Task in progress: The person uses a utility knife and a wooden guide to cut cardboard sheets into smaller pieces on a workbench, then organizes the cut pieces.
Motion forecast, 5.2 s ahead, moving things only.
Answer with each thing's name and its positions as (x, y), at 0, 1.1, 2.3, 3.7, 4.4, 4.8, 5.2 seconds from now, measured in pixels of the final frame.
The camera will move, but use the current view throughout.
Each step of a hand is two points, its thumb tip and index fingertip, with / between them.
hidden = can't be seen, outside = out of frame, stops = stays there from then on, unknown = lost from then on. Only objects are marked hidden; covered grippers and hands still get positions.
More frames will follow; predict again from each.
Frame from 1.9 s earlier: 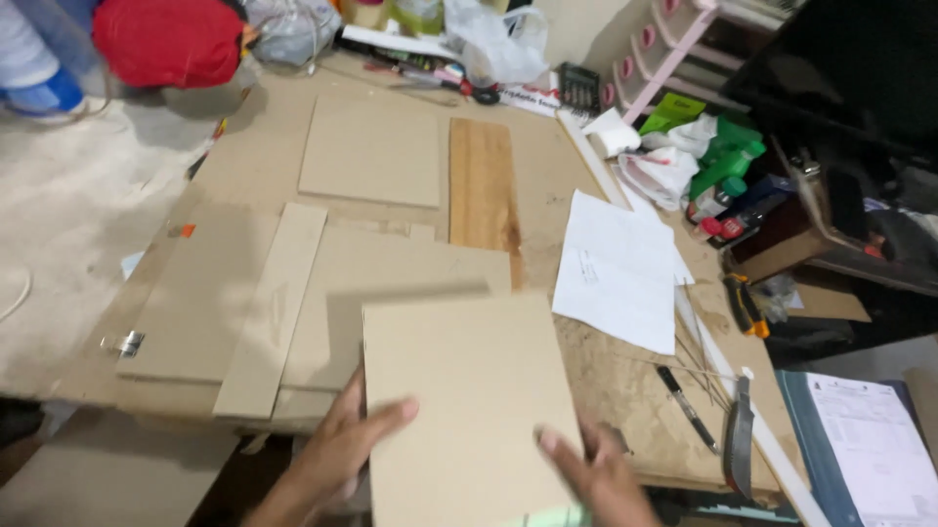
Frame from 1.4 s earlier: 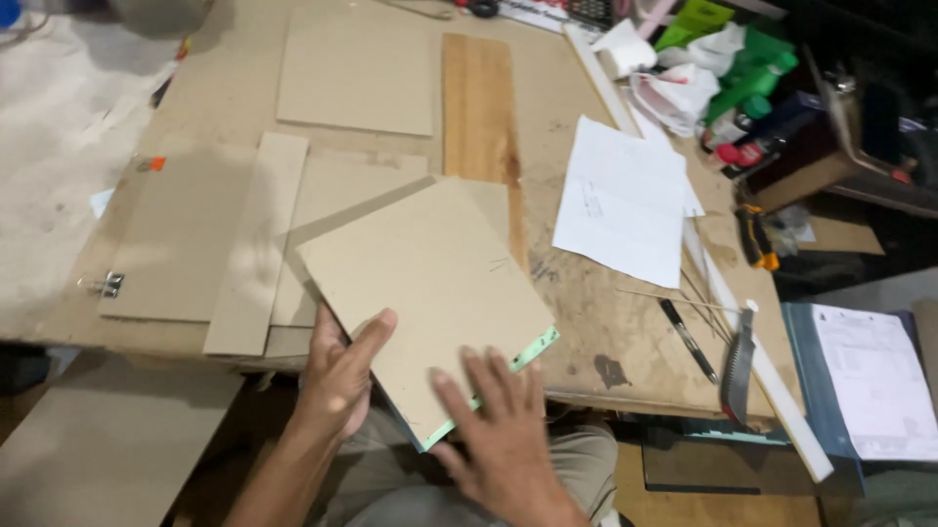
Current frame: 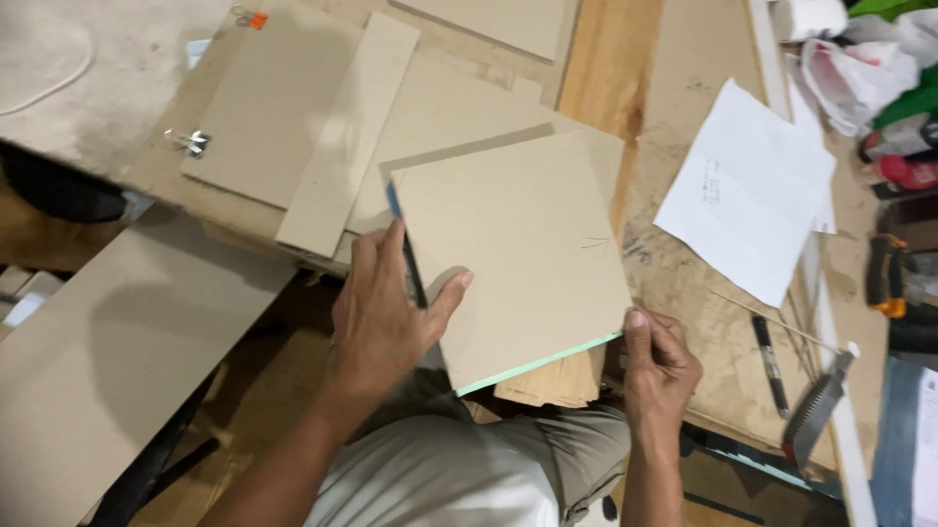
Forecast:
left hand: (464, 280)/(397, 214) (431, 218)/(418, 170) (440, 216)/(417, 174) (438, 206)/(419, 173) (438, 204)/(420, 174) (438, 206)/(420, 175) (444, 199)/(420, 167)

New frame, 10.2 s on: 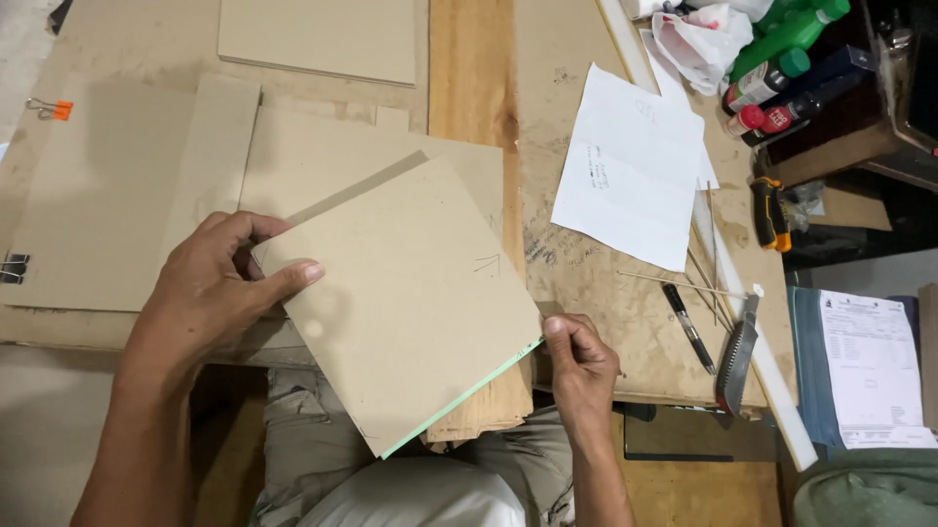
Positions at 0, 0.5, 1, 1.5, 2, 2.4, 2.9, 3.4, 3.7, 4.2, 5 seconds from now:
square cardboard sheet with arrow mark: (399, 297) (400, 297) (408, 300) (416, 296) (415, 294) (413, 304) (413, 297) (547, 269) (564, 269) (505, 239) (427, 226)
stack of green printed forms: (402, 306) (403, 306) (414, 309) (423, 303) (422, 301) (419, 312) (416, 306) (395, 305) (392, 301) (13, 219) outside
left hand: (312, 268)/(292, 244) (313, 268)/(294, 244) (315, 267)/(296, 225) (317, 268)/(298, 227) (314, 268)/(297, 227) (312, 275)/(277, 221) (393, 405)/(396, 377) (393, 370)/(375, 340) (370, 369)/(347, 311) outside (291, 337)/(288, 290)
right hand: (553, 324)/(541, 328) (553, 327)/(542, 318) (540, 323)/(536, 316) (549, 319)/(544, 317) (546, 321)/(546, 318) (546, 325)/(541, 317) (542, 319)/(539, 308) (657, 310)/(648, 312) (663, 315)/(660, 318) (589, 320)/(595, 306) (511, 311)/(521, 300)

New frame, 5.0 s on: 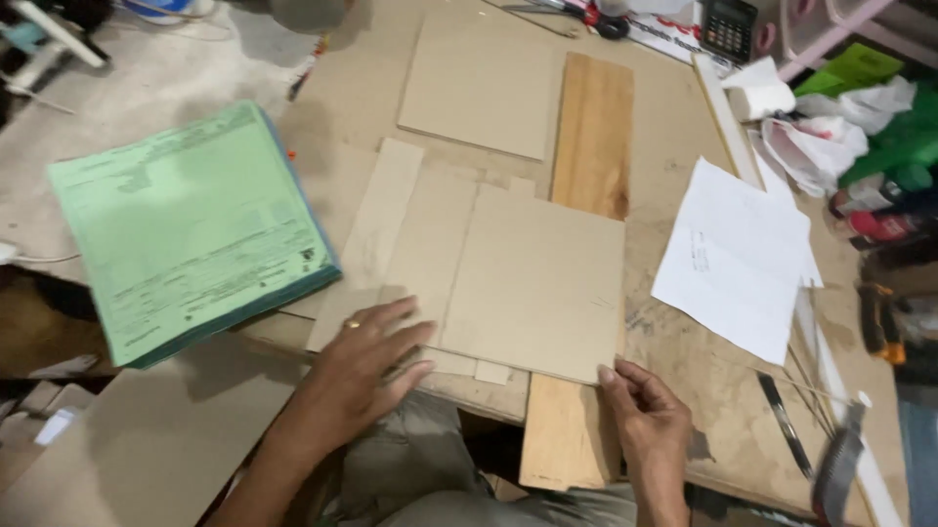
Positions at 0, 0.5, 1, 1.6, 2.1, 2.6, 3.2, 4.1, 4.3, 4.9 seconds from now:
square cardboard sheet with arrow mark: (533, 283) (531, 282) (526, 278) (525, 286) (513, 281) (512, 278) (520, 274) (523, 283) stops
left hand: (413, 362)/(420, 321) (441, 355)/(443, 338) (438, 352)/(438, 339) (428, 356)/(428, 350) (456, 351)/(429, 346) (469, 356)/(457, 339) (468, 357)/(458, 348) (443, 356)/(451, 346) stops
right hand: (605, 374)/(612, 365) (588, 403)/(597, 375) (583, 395)/(589, 377) (592, 387)/(595, 394) (546, 206)/(541, 202) (541, 197)/(542, 205) (572, 222)/(580, 206) (604, 273)/(607, 267) (601, 273)/(607, 267) (620, 285)/(621, 274)

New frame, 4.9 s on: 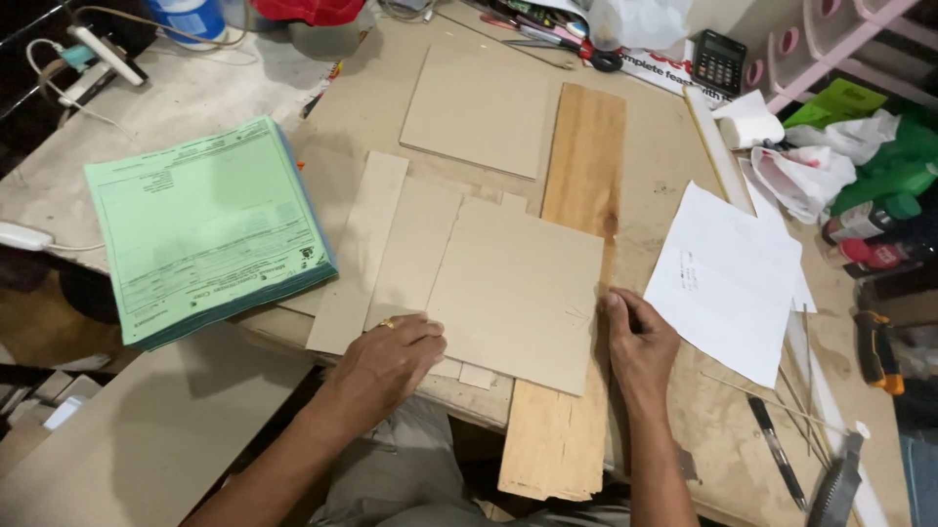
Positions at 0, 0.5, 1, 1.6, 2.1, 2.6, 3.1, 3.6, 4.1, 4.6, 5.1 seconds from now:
square cardboard sheet with arrow mark: (514, 293) (516, 292) (556, 306) (579, 320) (589, 328) (575, 326) (431, 325) (419, 320) (417, 329) (424, 335) (424, 327)
stack of green printed forms: (208, 230) (208, 230) (208, 230) (237, 243) (275, 256) (419, 330) (427, 337) (420, 329) stops
left hand: (437, 355)/(440, 352) (430, 343)/(437, 349) (156, 288)/(72, 284) (207, 285)/(196, 253) (236, 329)/(235, 268) (343, 338)/(330, 300) (339, 350)/(329, 316) (326, 348)/(323, 321) (331, 356)/(319, 333) (347, 360)/(327, 328) (346, 355)/(327, 323)
right hand: (612, 298)/(613, 289) (596, 329)/(596, 323) (633, 326)/(637, 313) (648, 339)/(644, 326) (671, 346)/(672, 331) (664, 340)/(668, 324) (501, 322)/(527, 308) (506, 324)/(517, 308) (504, 331)/(515, 319) stops

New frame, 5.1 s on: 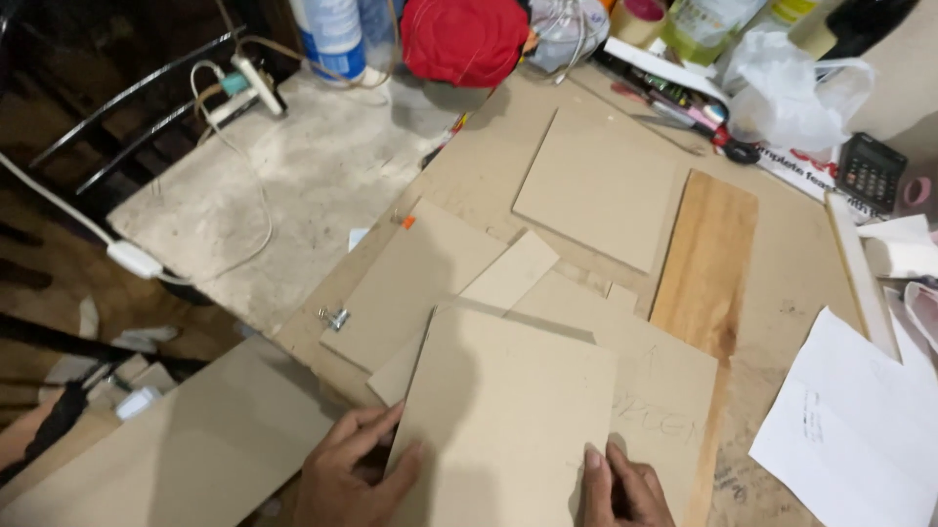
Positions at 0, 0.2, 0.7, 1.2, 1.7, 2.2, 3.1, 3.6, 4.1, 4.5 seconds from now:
square cardboard sheet with arrow mark: (501, 432) (507, 432) (496, 433) (497, 438) (494, 435) (497, 439) (501, 438) (625, 471) (533, 475) (529, 469)
stack of green printed forms: (497, 435) (496, 437) (493, 441) (493, 447) (491, 443) (494, 445) (500, 450) (504, 453) (519, 448) (516, 437)
left hand: (417, 449)/(402, 407) (418, 451)/(404, 404) (417, 466)/(398, 408) (411, 483)/(404, 410) (410, 469)/(398, 407) (410, 470)/(392, 403) (408, 472)/(391, 405) (457, 521)/(449, 482) (455, 511)/(424, 453) (451, 490)/(419, 438)
right hand: (592, 460)/(603, 448) (597, 456)/(605, 440) (595, 461)/(603, 445) (596, 463)/(601, 446) (602, 469)/(596, 442) (594, 500)/(584, 491) (586, 520)/(598, 488) outside outside (641, 515)/(642, 497)

